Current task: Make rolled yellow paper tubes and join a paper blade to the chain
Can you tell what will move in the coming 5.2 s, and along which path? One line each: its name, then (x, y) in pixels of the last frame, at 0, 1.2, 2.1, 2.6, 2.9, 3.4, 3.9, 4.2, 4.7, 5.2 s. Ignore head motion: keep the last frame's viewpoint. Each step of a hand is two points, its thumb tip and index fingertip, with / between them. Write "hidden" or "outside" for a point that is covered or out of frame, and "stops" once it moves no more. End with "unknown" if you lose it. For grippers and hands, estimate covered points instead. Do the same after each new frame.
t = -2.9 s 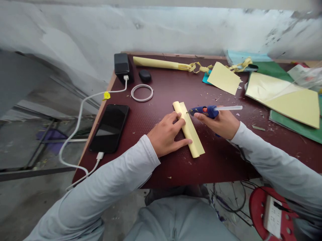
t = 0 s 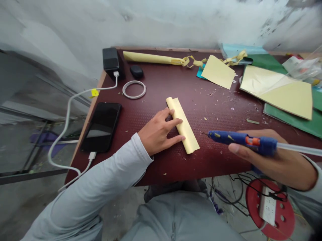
rolled yellow paper tube: (183, 125) (182, 126) (182, 125) (183, 125) (183, 125) (184, 125) (185, 123) (187, 123) (188, 122) (191, 122)
blue hot glue gun: (247, 141) (198, 114) (222, 157) (259, 129) (250, 122) (253, 132) stops
left hand: (184, 137)/(182, 122) (182, 138)/(179, 122) (181, 137)/(180, 122) (183, 137)/(181, 121) (185, 136)/(182, 121) (187, 136)/(183, 120) (192, 134)/(189, 116) (194, 134)/(192, 114) (189, 128)/(195, 115) (186, 121)/(188, 113)
right hand: (228, 150)/(241, 156) (187, 119)/(202, 125) (208, 163)/(230, 169) (245, 132)/(257, 134) (244, 130)/(246, 121) (209, 151)/(205, 144) (195, 156)/(197, 152) (197, 157)/(199, 150) (195, 149)/(199, 148) (206, 128)/(203, 125)

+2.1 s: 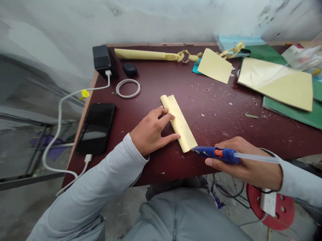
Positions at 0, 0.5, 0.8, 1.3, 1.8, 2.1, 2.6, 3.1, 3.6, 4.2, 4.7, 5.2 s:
rolled yellow paper tube: (179, 123) (179, 123) (180, 123) (181, 123) (181, 121) (184, 120) (184, 119) (188, 120) (188, 111) (189, 78) (176, 82) (180, 88)
blue hot glue gun: (218, 154) (257, 124) (248, 116) (250, 127) stops
left hand: (178, 135)/(176, 120) (180, 135)/(178, 119) (182, 134)/(179, 119) (184, 134)/(180, 117) (189, 131)/(185, 113) (191, 132)/(189, 111) (186, 126)/(192, 112) (182, 119)/(185, 110) (183, 113)/(177, 110) (184, 92)/(186, 69) (176, 90)/(167, 59) (178, 96)/(183, 80)
right hand: (205, 161)/(228, 166) (243, 127)/(255, 129) (243, 125)/(245, 116) (207, 148)/(202, 141) (193, 154)/(195, 149) (195, 154)/(197, 148) (192, 146)/(197, 145) (203, 125)/(201, 122) (214, 69)/(212, 74) (270, 32)/(252, 32) (186, 22)/(172, 30) outside/(211, 54)

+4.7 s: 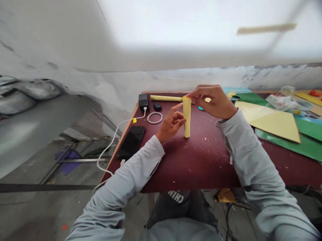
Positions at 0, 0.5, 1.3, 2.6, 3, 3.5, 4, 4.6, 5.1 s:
rolled yellow paper tube: (187, 117) (190, 121) (195, 93) (186, 99) (208, 114) (195, 112) (195, 106) (197, 110) (197, 114)
left hand: (187, 121)/(183, 105) (188, 124)/(191, 116) (165, 105)/(168, 107) (168, 107)/(173, 107) (175, 114)/(190, 120) (178, 114)/(185, 116) (182, 120)/(182, 113) (179, 116)/(181, 115) (184, 122)/(186, 120)
right hand: (193, 99)/(187, 99) (194, 97)/(204, 108) (219, 75)/(222, 87) (214, 70)/(211, 76) (169, 110)/(178, 112) (185, 99)/(190, 106) (216, 90)/(212, 95) (219, 106)/(224, 103) (215, 112)/(212, 114)

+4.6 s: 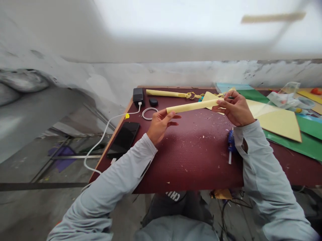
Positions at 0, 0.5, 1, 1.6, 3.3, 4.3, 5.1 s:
rolled yellow paper tube: (195, 106) (195, 110) (196, 112) (195, 112) (183, 103) (187, 103) (183, 107)
left hand: (176, 112)/(178, 111) (181, 119)/(183, 117) (179, 119)/(181, 118) (175, 115)/(177, 120) (198, 127)/(196, 107) (180, 116)/(171, 95) (193, 133)/(202, 115)
right hand: (219, 102)/(225, 98) (215, 107)/(212, 110) (215, 114)/(213, 122) (225, 104)/(220, 120) (216, 103)/(198, 119) (225, 101)/(211, 126) (215, 106)/(195, 127)

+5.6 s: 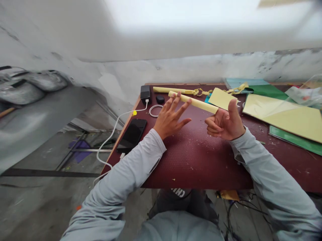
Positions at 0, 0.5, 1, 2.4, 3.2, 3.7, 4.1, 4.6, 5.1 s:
rolled yellow paper tube: (194, 102) (191, 104) (190, 105) (192, 106) (192, 114) (201, 127) (204, 121) (211, 108) (206, 111)
left hand: (192, 121)/(190, 100) (201, 130)/(206, 110) (200, 132)/(207, 113) (192, 121)/(191, 102) (191, 118)/(194, 110) (196, 126)/(202, 118) (196, 126)/(198, 118) stops

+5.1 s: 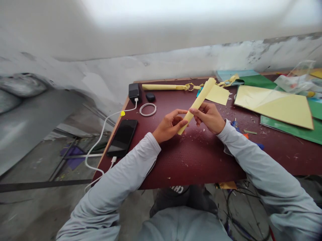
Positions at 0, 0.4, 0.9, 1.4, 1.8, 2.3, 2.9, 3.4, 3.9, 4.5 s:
rolled yellow paper tube: (197, 106) (199, 105) (200, 102) (200, 104) (200, 106) (199, 109) (195, 132) (196, 127) (215, 96) (210, 95)
right hand: (191, 109)/(192, 113) (197, 101)/(198, 106) (196, 103)/(195, 105) (194, 106)/(196, 109) (209, 91)/(206, 96) (189, 123)/(193, 113) (187, 131)/(184, 124) (187, 132)/(184, 119) (202, 101)/(204, 100) (198, 102)/(198, 102)

